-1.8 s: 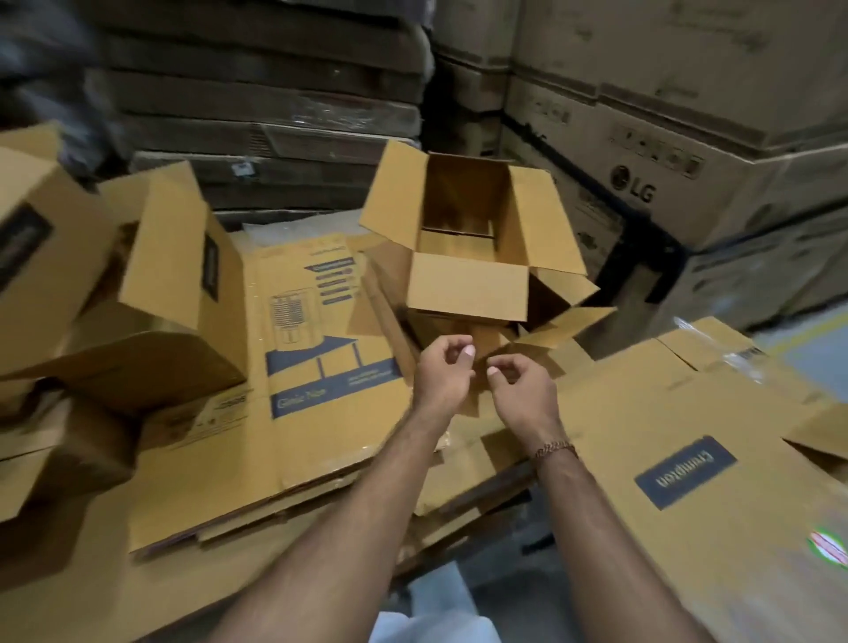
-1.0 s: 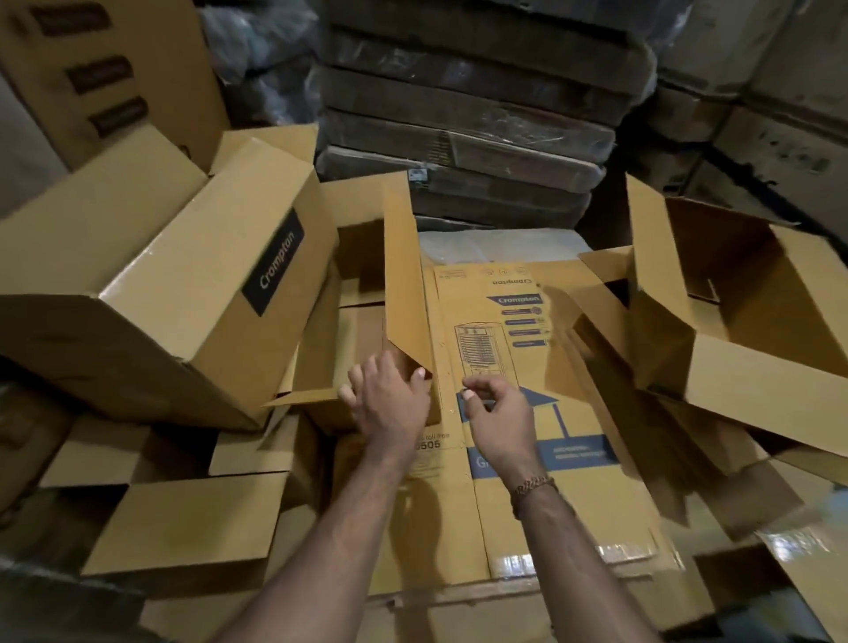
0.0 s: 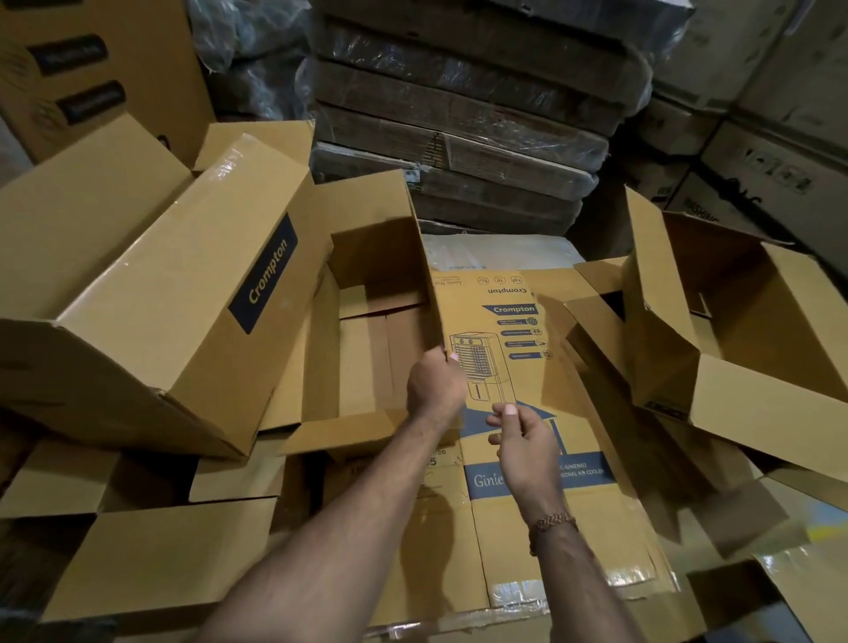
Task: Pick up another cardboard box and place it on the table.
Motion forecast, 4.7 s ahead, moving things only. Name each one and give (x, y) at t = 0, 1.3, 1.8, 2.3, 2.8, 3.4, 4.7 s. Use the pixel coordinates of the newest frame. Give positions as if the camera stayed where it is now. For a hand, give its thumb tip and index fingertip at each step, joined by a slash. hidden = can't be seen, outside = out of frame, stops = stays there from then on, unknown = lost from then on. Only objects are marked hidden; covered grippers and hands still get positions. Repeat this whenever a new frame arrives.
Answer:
brown Crompton ceiling fan cardboard box: (371, 325) (478, 386) (487, 390) (580, 454) hidden hidden outside
left hand: (451, 349)/(459, 362) (425, 440)/(378, 396) (417, 441)/(404, 416) (436, 409)/(424, 379) (807, 596)/(785, 521) outside outside
right hand: (512, 403)/(494, 404) (565, 465)/(603, 456) (607, 460)/(612, 484) (736, 473)/(718, 510) unknown

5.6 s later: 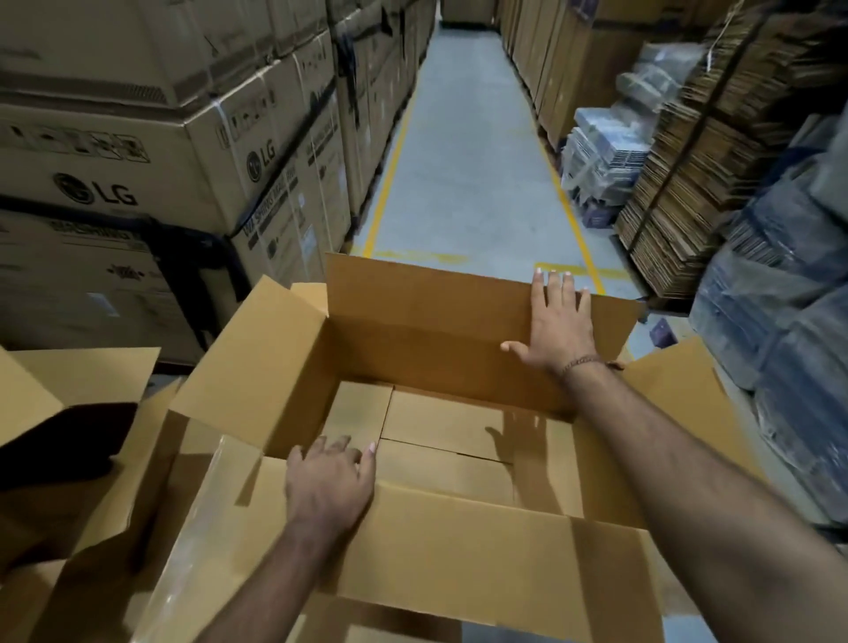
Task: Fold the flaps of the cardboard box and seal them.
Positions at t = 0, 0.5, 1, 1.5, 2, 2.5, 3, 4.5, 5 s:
brown Crompton ceiling fan cardboard box: (450, 437) (450, 442) (457, 437) (455, 448) (446, 445) (450, 452) (459, 443) (493, 395) (461, 486)
left hand: (374, 446)/(359, 447) (365, 449)/(350, 479) (367, 446)/(349, 471) (365, 448)/(345, 477) (367, 450)/(352, 453) (281, 456)/(254, 462) (291, 420)/(269, 430) (301, 283)/(250, 263) (348, 386)/(308, 375)
right hand: (502, 344)/(547, 271) (497, 371)/(509, 358) (502, 379)/(507, 344) (520, 355)/(512, 356) (480, 436)/(483, 418) (580, 519)/(613, 494) (643, 495)/(653, 514) (696, 344)/(802, 333) (617, 404)/(626, 378)

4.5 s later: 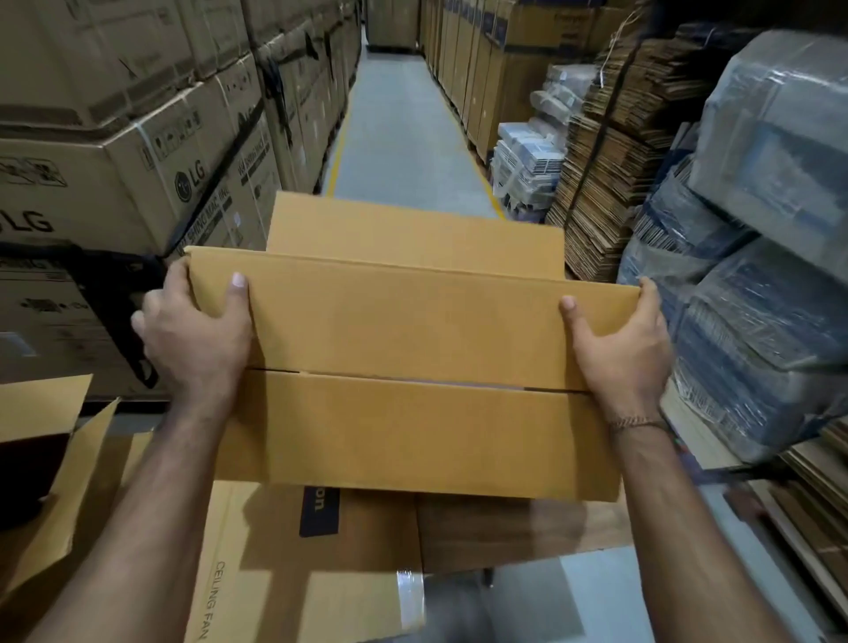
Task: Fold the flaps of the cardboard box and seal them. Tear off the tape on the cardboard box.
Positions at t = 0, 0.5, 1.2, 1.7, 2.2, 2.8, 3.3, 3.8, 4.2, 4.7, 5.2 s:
brown Crompton ceiling fan cardboard box: (417, 358) (407, 457) (405, 463) (415, 464) (412, 464) (409, 465) stops
left hand: (234, 275)/(182, 263) (292, 379)/(252, 375) (290, 405)/(263, 392) (278, 405)/(259, 402) (275, 405)/(255, 405) (274, 405)/(253, 405) (272, 406)/(251, 407) (271, 407)/(252, 407) (270, 407)/(249, 408) (269, 408)/(251, 409) (259, 417)/(254, 409)
right hand: (572, 296)/(649, 282) (534, 365)/(541, 344) (545, 421)/(551, 410) (535, 418)/(528, 397) (537, 404)/(528, 399) (537, 396)/(524, 394) (542, 400)/(539, 399) (577, 387)/(566, 392) (595, 382)/(587, 383) (593, 368)/(587, 387) (584, 402)/(577, 396)

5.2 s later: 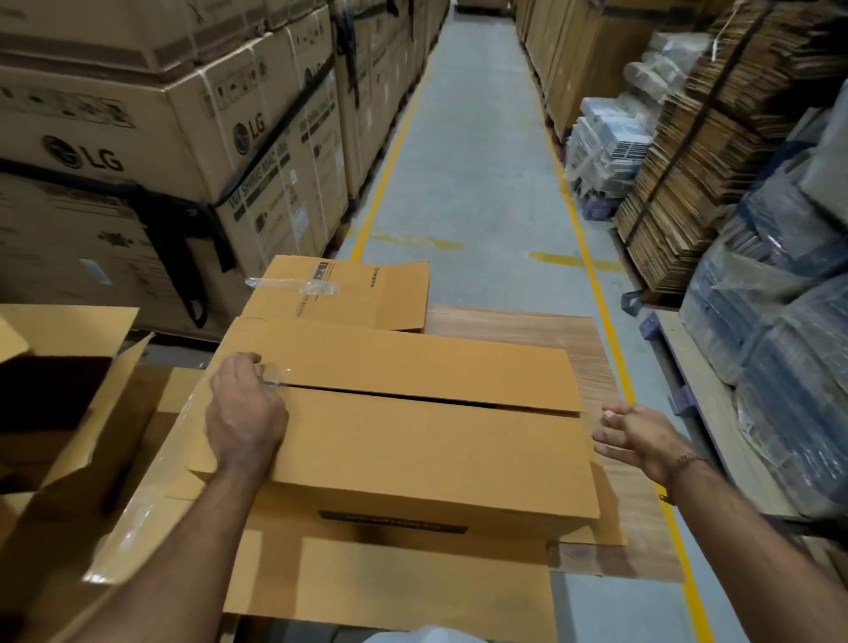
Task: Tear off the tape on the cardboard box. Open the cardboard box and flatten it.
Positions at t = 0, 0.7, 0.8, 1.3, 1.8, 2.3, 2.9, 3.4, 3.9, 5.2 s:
brown Crompton ceiling fan cardboard box: (398, 448) (388, 435) (385, 433) (380, 435) (384, 428) (369, 428) (368, 458) (374, 509) (387, 499) (387, 441)
left hand: (260, 374)/(257, 365) (286, 386)/(278, 382) (282, 383)/(276, 382) (221, 346)/(225, 354) (168, 367)/(190, 374) (194, 314)/(180, 310) (263, 488)/(258, 380) (203, 514)/(199, 493) (283, 576)/(226, 496) (321, 486)/(326, 466)
right hand: (608, 418)/(602, 409) (471, 353)/(474, 343) (424, 359)/(424, 349) (328, 382)/(333, 371) (323, 376)/(335, 368) (284, 426)/(322, 381) (406, 481)/(406, 391) (408, 559)/(394, 539) (447, 554)/(458, 488) (437, 391)/(454, 367)

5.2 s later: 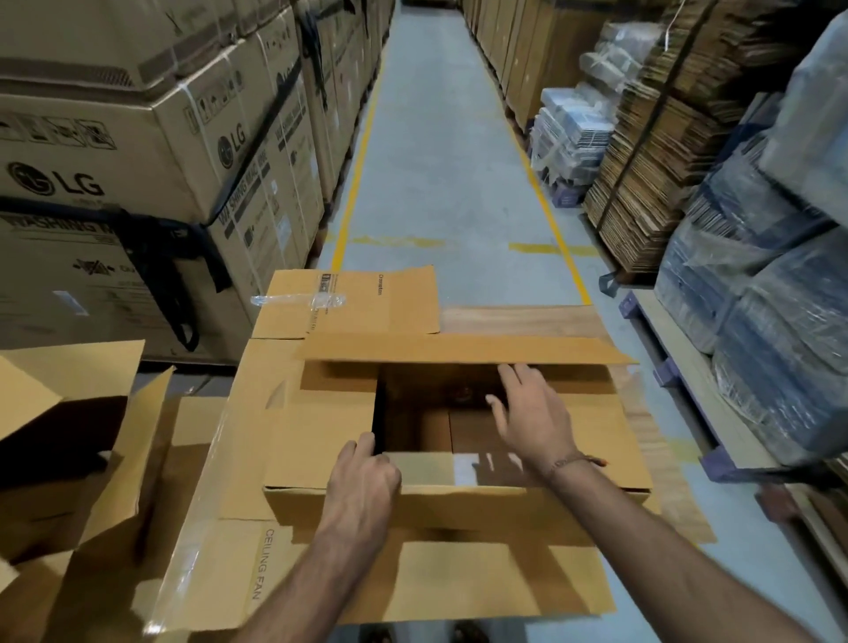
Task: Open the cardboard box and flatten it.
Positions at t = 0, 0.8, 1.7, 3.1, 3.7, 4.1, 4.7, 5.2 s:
brown Crompton ceiling fan cardboard box: (448, 451) (452, 441) (438, 430) (454, 443) (452, 450) (448, 449) (448, 449) (438, 449)
left hand: (389, 503)/(389, 482) (392, 484)/(393, 475) (275, 421)/(263, 393) (280, 451)/(269, 450) (278, 449)/(266, 451) (278, 449)/(266, 447) (287, 449)/(253, 426) (345, 332)/(301, 305)
right hand: (489, 396)/(500, 371) (475, 343)/(473, 341) (546, 381)/(539, 356) (612, 448)/(618, 434) (610, 447)/(625, 441) (616, 474)/(621, 467) (620, 461)/(674, 487) (630, 486)/(623, 488)

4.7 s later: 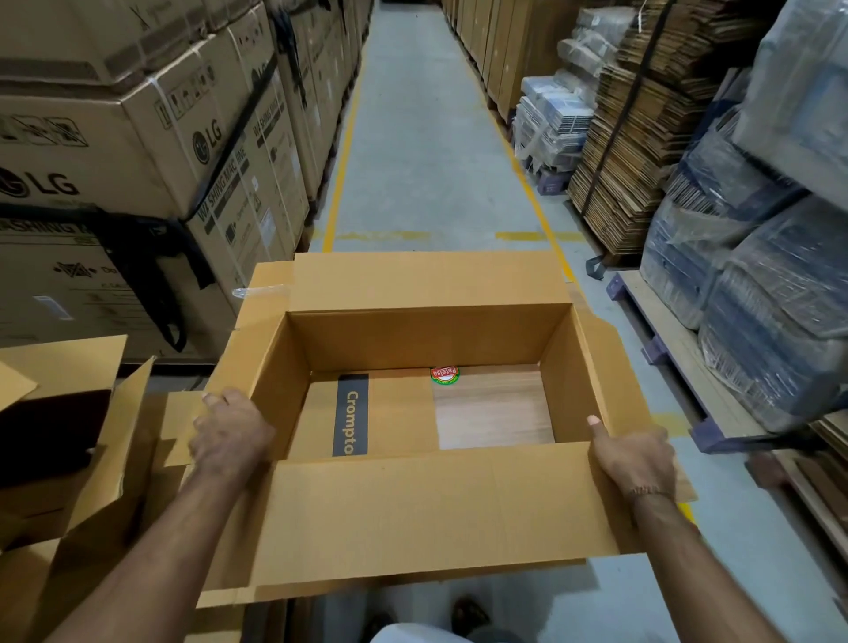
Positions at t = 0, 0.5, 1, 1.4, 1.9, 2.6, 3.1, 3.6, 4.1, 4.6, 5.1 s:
brown Crompton ceiling fan cardboard box: (427, 418) (416, 417) (397, 411) (385, 412) (388, 430) (372, 442) (365, 444) (377, 404) (413, 360) (392, 413) (360, 426)
left hand: (269, 427)/(234, 406) (322, 312)/(278, 287) (332, 279)/(308, 296) (374, 301)/(384, 307) (435, 380)/(438, 353) (340, 330)/(305, 359) (398, 367)/(382, 348) (392, 242)/(381, 216) (244, 70)/(205, 1) (137, 303)/(104, 281) (203, 368)/(174, 356)
right hand: (594, 419)/(648, 442) (601, 439)/(596, 443) (612, 419)/(620, 425) (572, 343)/(575, 353) (557, 302)/(542, 334) (524, 338)/(525, 332) (521, 285)/(507, 291) (520, 282)/(504, 307) (567, 330)/(524, 344) (552, 340)/(531, 348) (485, 345)/(480, 351)

